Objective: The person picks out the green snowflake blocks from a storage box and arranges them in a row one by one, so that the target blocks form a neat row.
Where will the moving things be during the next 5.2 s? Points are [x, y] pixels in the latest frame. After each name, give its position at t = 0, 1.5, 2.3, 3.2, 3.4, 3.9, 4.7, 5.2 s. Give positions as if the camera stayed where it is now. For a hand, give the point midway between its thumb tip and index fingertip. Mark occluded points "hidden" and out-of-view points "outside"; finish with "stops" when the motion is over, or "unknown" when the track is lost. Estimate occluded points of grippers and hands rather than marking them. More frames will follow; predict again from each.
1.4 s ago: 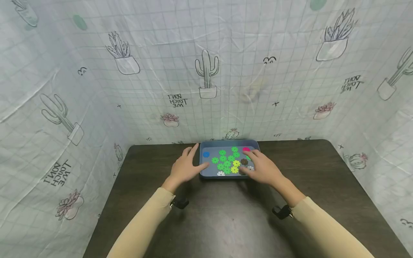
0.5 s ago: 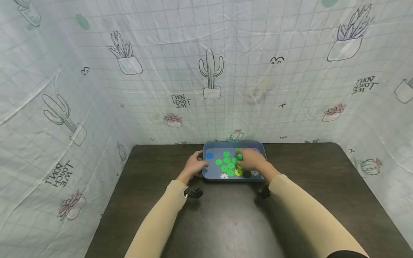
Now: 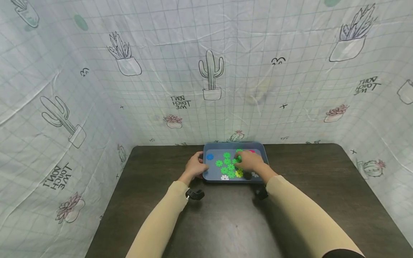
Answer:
blue-gray storage tray: [236, 163] [218, 175] [202, 186] [200, 187] stops
green snowflake block: [235, 161] [242, 157] [244, 168] [239, 172] stops
left hand: [212, 159] [194, 171] [178, 181] stops
right hand: [241, 162] [249, 156] [252, 166] [247, 170] [247, 170] [244, 167] [218, 169] [203, 180]

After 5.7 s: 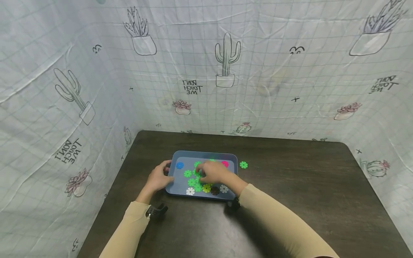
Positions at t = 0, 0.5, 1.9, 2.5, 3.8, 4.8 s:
green snowflake block: [199, 179] [199, 179] [201, 178] [201, 178] [234, 156] [252, 164]
right hand: [205, 177] [206, 177] [207, 179] [207, 178] [240, 154] [260, 162]

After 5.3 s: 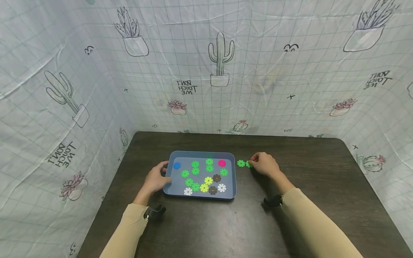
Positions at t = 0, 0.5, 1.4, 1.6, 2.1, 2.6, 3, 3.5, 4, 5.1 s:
right hand: [257, 161] [257, 158] [240, 156] [236, 157] [224, 163] [214, 172] [208, 178] [204, 184] stops

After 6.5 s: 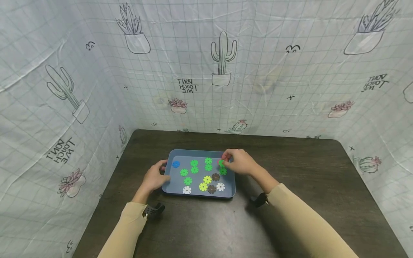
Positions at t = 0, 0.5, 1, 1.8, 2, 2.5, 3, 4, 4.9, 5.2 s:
green snowflake block: [221, 163] [232, 157] [246, 156] [257, 162] stops
right hand: [230, 161] [242, 156] [254, 155] [265, 160] [266, 161] [265, 162] [263, 160] [249, 157] [231, 159] [226, 160]

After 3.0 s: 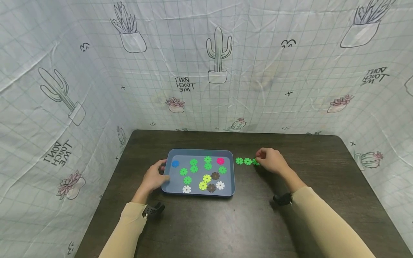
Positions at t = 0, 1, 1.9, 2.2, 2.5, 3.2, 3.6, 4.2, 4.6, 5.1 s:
right hand: [263, 158] [249, 154] [230, 157] [225, 159] [220, 161] [213, 164] [211, 165] [212, 167] [213, 167] [216, 166]

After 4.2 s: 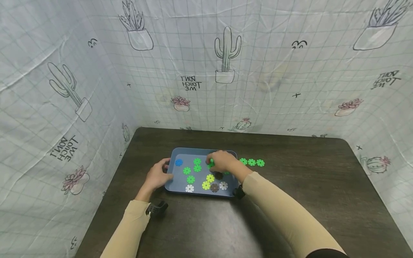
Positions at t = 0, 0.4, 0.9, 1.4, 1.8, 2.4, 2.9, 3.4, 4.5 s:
green snowflake block: [212, 165] [213, 165] [215, 164] [216, 163] [219, 159] [229, 156] [239, 153] [251, 152] [269, 161]
right hand: [215, 167] [217, 167] [219, 166] [220, 165] [225, 162] [233, 158] [244, 154] [256, 154] [276, 158]

